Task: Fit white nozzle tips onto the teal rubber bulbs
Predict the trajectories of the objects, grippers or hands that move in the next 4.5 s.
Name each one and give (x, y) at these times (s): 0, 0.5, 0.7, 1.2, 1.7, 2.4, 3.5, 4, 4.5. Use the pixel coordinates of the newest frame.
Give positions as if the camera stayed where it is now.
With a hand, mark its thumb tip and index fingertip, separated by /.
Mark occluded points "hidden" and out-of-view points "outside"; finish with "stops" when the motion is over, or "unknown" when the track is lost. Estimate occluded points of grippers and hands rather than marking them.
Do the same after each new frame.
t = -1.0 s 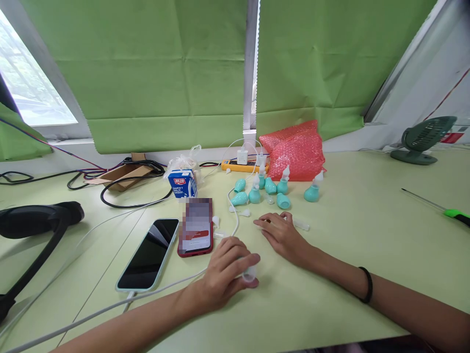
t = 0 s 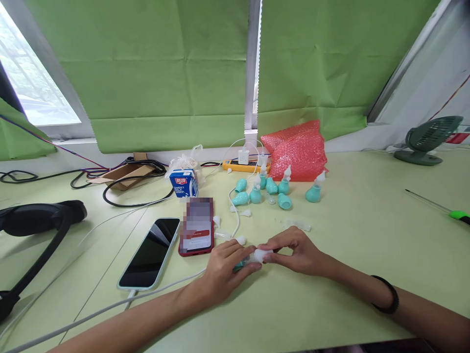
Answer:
teal rubber bulb: (241, 263) (240, 264) (241, 263) (238, 263) (306, 206) stops
white nozzle tip: (260, 256) (256, 253) (256, 254) (256, 251) (312, 188) hidden (315, 189) stops
left hand: (259, 266)/(257, 251) (256, 263)/(256, 252) (256, 264)/(257, 251) (255, 262)/(257, 245) (247, 258)/(259, 253) (255, 271)/(264, 267) stops
right hand: (266, 262)/(256, 254) (260, 261)/(255, 259) (262, 262)/(258, 261) (258, 252)/(259, 256) (315, 183)/(320, 195) (294, 198)/(294, 195) (270, 210)/(270, 210) (267, 204)/(266, 204) (264, 209)/(265, 212)

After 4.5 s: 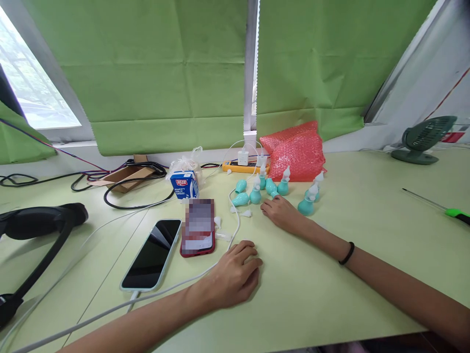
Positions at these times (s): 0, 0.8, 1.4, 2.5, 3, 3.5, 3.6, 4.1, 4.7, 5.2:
left hand: (257, 271)/(265, 268) (256, 252)/(256, 241) (247, 243)/(249, 238) (254, 251)/(251, 244) (253, 252)/(252, 247) (254, 253)/(256, 244) (254, 253)/(256, 245) (252, 256)/(256, 250) (254, 253)/(256, 246) (253, 254)/(257, 244)
right hand: (264, 210)/(265, 212) (259, 235)/(258, 239) (260, 236)/(257, 237) (261, 248)/(256, 248) (261, 247)/(257, 241) (256, 256)/(251, 245) (256, 259)/(250, 244) (255, 261)/(249, 247) (257, 264)/(247, 245) (258, 256)/(249, 246)

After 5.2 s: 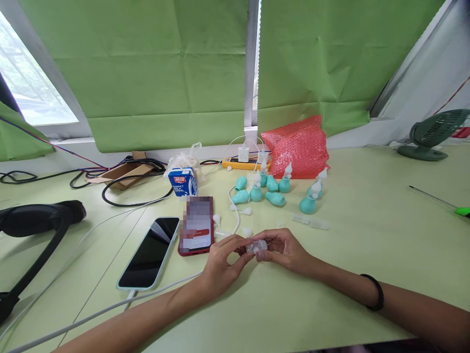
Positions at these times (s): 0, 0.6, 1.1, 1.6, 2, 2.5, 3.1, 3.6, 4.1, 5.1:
teal rubber bulb: (241, 197) (241, 197) (241, 197) (236, 197) (268, 236) (275, 238) (274, 247) (272, 247) (277, 254) (233, 257)
clear plastic connector: (257, 248) (256, 253) (247, 249) (245, 241) (244, 237) (249, 240) (251, 244) (251, 248) (258, 260) (240, 239)
left hand: (252, 254)/(256, 244) (256, 259)/(257, 246) (247, 257)/(247, 249) (244, 249)/(245, 242) (244, 244)/(245, 236) (249, 248)/(251, 237) (255, 249)/(254, 244) (253, 255)/(254, 243) (256, 270)/(268, 257) (239, 242)/(245, 242)
right hand: (257, 256)/(248, 246) (254, 263)/(248, 253) (244, 206)/(234, 195) (244, 204)/(242, 195) (272, 246)/(263, 229) (276, 248)/(269, 233) (278, 245)/(263, 241) (263, 253)/(258, 244) (273, 277)/(264, 260) (243, 221)/(243, 213)

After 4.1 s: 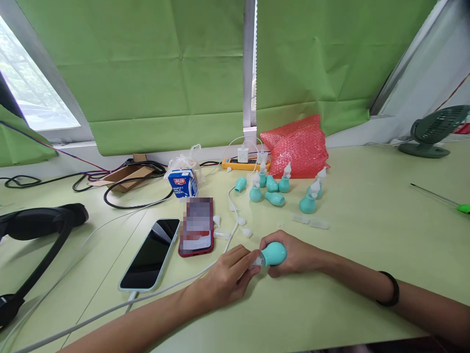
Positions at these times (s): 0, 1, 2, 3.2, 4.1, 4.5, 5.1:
teal rubber bulb: (274, 254) (233, 256) (235, 254) (241, 258) (237, 257) (241, 260) (236, 255)
white nozzle tip: (241, 221) hidden (249, 233) (255, 241) (250, 241) (254, 245) (247, 237)
clear plastic connector: (258, 260) (239, 239) (244, 243) (250, 249) (246, 249) (249, 252) (242, 245)
left hand: (255, 271)/(267, 257) (238, 242)/(244, 243) (250, 250)/(247, 254) (257, 257)/(255, 248) (254, 255)/(254, 245) (257, 260)/(257, 247) (252, 250)/(253, 247)
right hand: (273, 277)/(264, 260) (242, 221)/(243, 214) (256, 238)/(252, 229) (265, 247)/(258, 243) (260, 246)/(256, 244) (262, 249)/(258, 246) (251, 240)/(243, 236)

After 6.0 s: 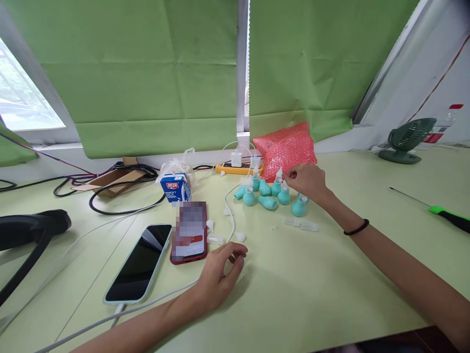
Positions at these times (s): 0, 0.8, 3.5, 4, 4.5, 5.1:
clear plastic connector: (292, 223) (292, 223) (292, 223) (292, 223) (292, 223) (262, 218)
left hand: (242, 257)/(248, 256) (242, 262)/(248, 265) (243, 255)/(242, 257) (243, 253)/(243, 254) (240, 252)/(241, 252) (240, 250)/(240, 251)
right hand: (286, 174)/(290, 180) (278, 227)/(271, 228) unknown

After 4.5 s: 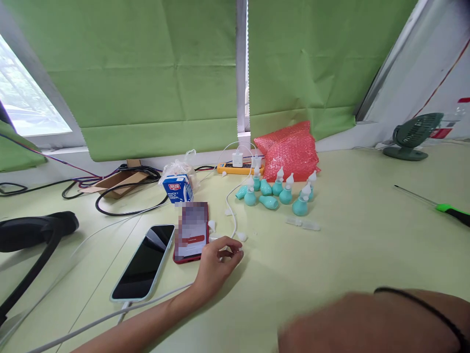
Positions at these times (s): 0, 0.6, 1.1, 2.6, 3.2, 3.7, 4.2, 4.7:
clear plastic connector: (294, 222) (262, 218) (246, 245) (244, 248) (244, 248) (239, 241) (238, 249) (238, 250)
left hand: (241, 252)/(242, 251) (242, 250)/(242, 250) (242, 249)/(243, 245) (236, 255)/(247, 236) (241, 258)/(250, 241) (237, 247)/(239, 230) (248, 253)/(246, 250) (250, 257)/(247, 251)
right hand: outside (268, 223)/(258, 224) (247, 253)/(245, 242) (249, 243)/(248, 238) (248, 244)/(247, 237) (248, 244)/(246, 233) (248, 254)/(243, 247) (247, 254)/(245, 253)

